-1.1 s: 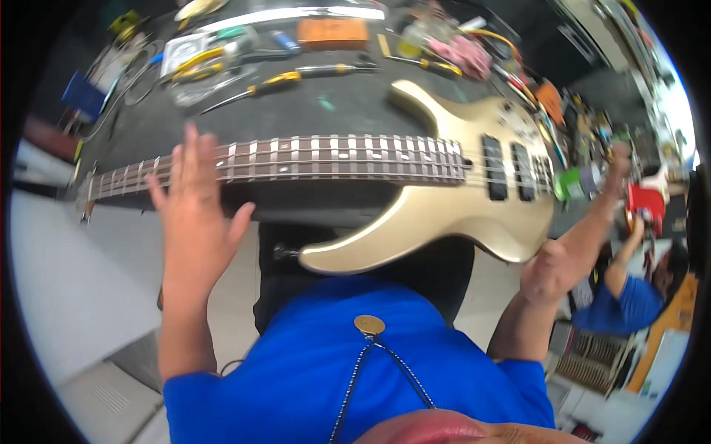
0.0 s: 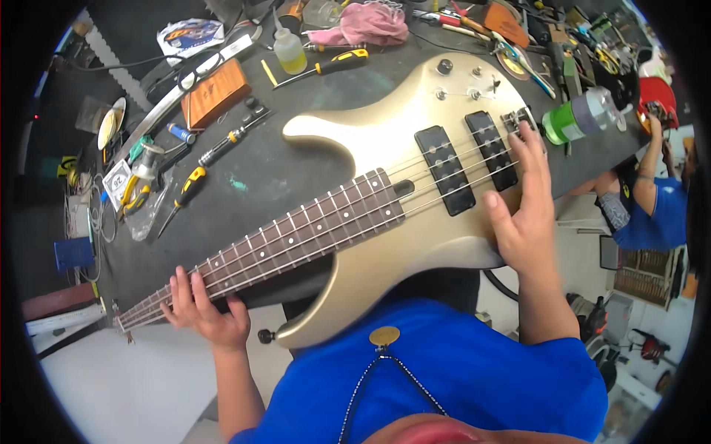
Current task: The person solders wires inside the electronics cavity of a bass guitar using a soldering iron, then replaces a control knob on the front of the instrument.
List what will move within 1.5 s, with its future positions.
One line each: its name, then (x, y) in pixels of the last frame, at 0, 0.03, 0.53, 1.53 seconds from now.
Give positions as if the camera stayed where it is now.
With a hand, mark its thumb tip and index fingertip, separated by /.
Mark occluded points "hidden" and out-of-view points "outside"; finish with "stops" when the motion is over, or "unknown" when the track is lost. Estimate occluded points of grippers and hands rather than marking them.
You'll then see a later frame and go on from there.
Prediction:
gold bass guitar: (383, 205) (385, 206) (379, 215) (401, 235)
left hand: (225, 293)/(193, 272) (224, 294)/(193, 272) (213, 333)/(199, 314) (90, 370)/(84, 322)
right hand: (492, 186)/(517, 134) (489, 189)/(514, 136) (517, 189)/(533, 150) (528, 152)/(522, 183)

